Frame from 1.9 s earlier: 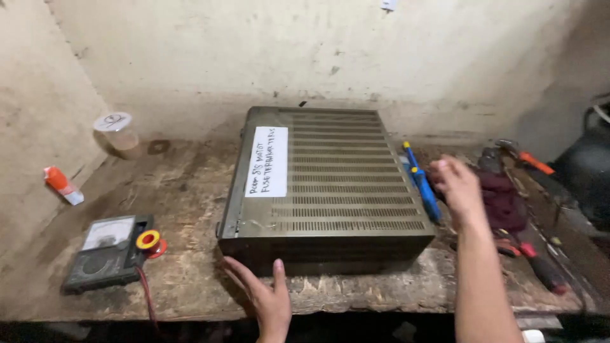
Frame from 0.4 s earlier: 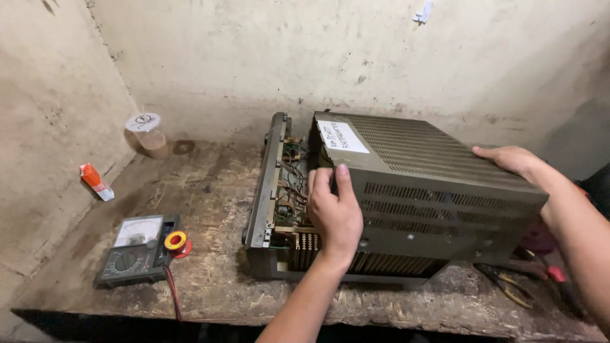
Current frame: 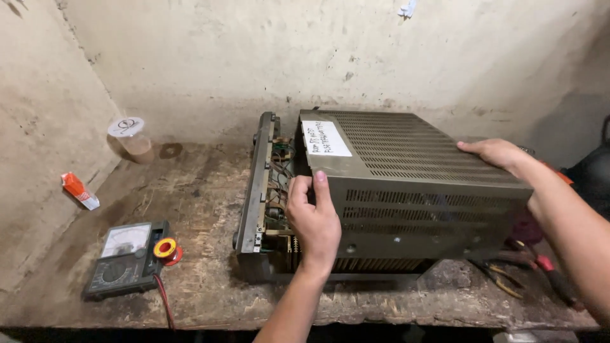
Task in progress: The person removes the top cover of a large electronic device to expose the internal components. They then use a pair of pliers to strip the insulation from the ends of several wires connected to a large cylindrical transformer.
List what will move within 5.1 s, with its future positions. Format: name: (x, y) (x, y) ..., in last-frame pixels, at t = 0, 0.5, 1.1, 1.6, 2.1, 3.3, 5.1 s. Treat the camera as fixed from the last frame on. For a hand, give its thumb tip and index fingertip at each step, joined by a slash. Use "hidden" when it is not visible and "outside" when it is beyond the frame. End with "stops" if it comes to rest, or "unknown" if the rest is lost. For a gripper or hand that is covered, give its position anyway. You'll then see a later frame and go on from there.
vented metal top cover with paper label: (405, 173) (404, 187) (405, 209) (398, 205) (420, 202) (410, 195) hidden
left hand: (318, 175)/(322, 196) (322, 214)/(322, 234) (306, 252)/(306, 274) (300, 224)/(299, 211) (340, 195)/(337, 182) (323, 219)/(316, 209) outside
right hand: (456, 142)/(462, 155) (463, 168)/(464, 173) (468, 194)/(462, 204) (463, 195)/(460, 195) (489, 193)/(485, 192) (477, 196)/(460, 183) unknown

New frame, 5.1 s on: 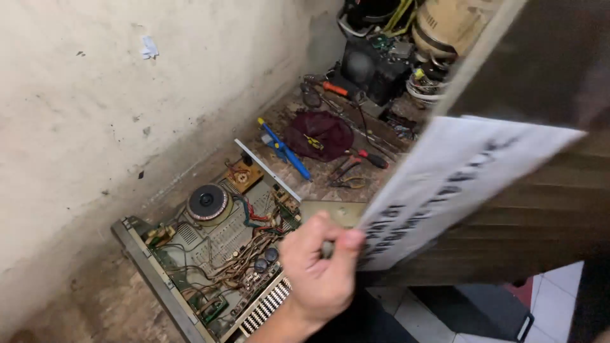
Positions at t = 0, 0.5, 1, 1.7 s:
vented metal top cover with paper label: (496, 181) (577, 338) outside (456, 309)
left hand: (356, 236)/(346, 255) (463, 200)/(500, 222) (518, 281)/(509, 292) (393, 248)/(389, 242)

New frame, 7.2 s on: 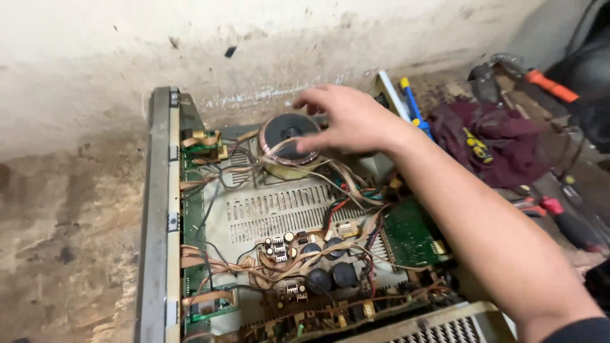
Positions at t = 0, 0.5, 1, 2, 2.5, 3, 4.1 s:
amplifier chassis with transformer and circuit boards: (295, 233) (299, 229) (262, 234) (262, 217) (252, 188) (238, 187) (238, 187)
screwdriver with cream handle: hidden hidden (533, 192) (533, 192) (533, 192) hidden (474, 313)
right hand: (294, 151)/(299, 109) (396, 74)/(389, 66) (412, 109)/(396, 111) (504, 186)/(463, 199) (474, 239)/(439, 232) (513, 184)/(519, 181) (486, 335)/(477, 307)

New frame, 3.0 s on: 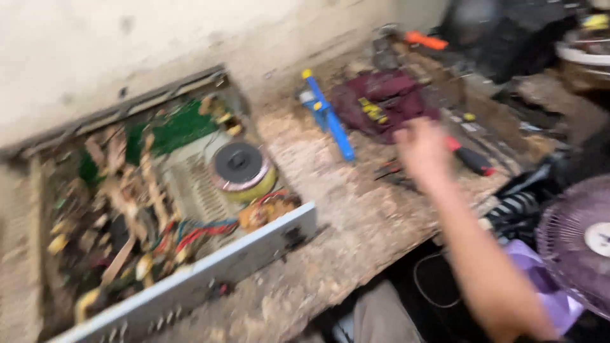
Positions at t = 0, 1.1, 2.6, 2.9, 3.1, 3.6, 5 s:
screwdriver with cream handle: hidden (353, 251) hidden hidden hidden (356, 202) (356, 202)
small black fuse holder: hidden (302, 241) hidden hidden hidden (311, 277) (284, 283)
left hand: (185, 335)/(173, 312) (303, 264)/(309, 251) unknown
right hand: (395, 139)/(403, 135) (352, 270)/(347, 250) unknown

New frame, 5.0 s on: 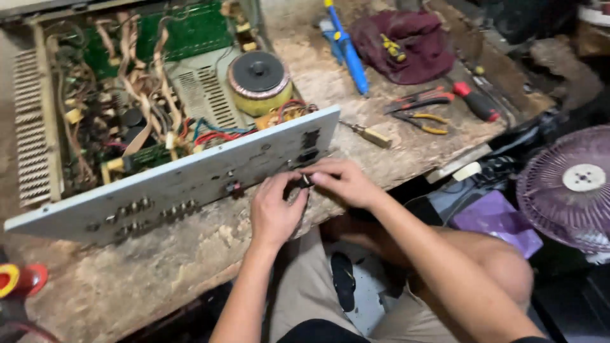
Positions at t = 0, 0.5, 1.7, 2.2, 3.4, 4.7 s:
small black fuse holder: (304, 180) (294, 182) (246, 42) (239, 49) (246, 34) (251, 32)
orange and black utility knife: (419, 101) (419, 101) (419, 101) (417, 106) (292, 60) (287, 59)
left hand: (304, 191)/(298, 178) (297, 192)/(294, 178) (249, 59)/(248, 39) (236, 61)/(236, 45) (246, 51)/(236, 27) (251, 46)/(251, 34)
right hand: (311, 177)/(300, 173) (329, 153)/(312, 162) (324, 160)/(319, 179) (396, 91)/(394, 80) (257, 46)/(249, 24) (245, 36)/(242, 16)

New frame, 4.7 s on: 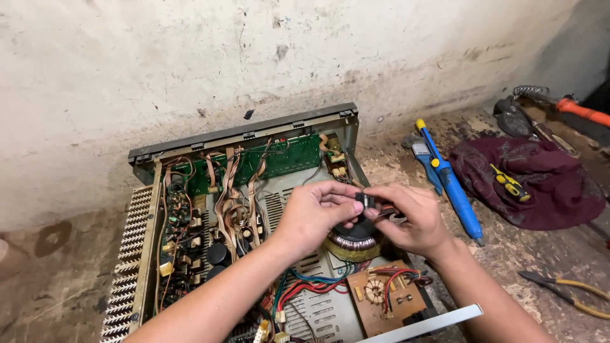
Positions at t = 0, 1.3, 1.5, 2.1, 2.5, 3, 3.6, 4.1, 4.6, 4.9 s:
small black fuse holder: (364, 200) (356, 201) (355, 202) (350, 184) (354, 190) (357, 196) stops
orange and black utility knife: (391, 210) (381, 211) (379, 212) (374, 193) (373, 197) (373, 200) (377, 200) (388, 202) (392, 203) (384, 202)
left hand: (359, 209)/(358, 192) (351, 210)/(349, 197) (351, 209)/(349, 197) (352, 191)/(351, 174) (355, 197)/(354, 183) (360, 205)/(357, 190) (359, 204)/(357, 190) (362, 208)/(358, 191) (362, 211)/(360, 197) (358, 206)/(354, 190)
right hand: (360, 209)/(360, 191) (357, 210)/(354, 194) (359, 210)/(354, 193) (371, 196)/(363, 195) (371, 198)/(361, 197) (368, 201)/(368, 211) (376, 198)/(368, 206) (373, 200)/(368, 197) (372, 203)/(367, 202) (378, 202)/(370, 197)

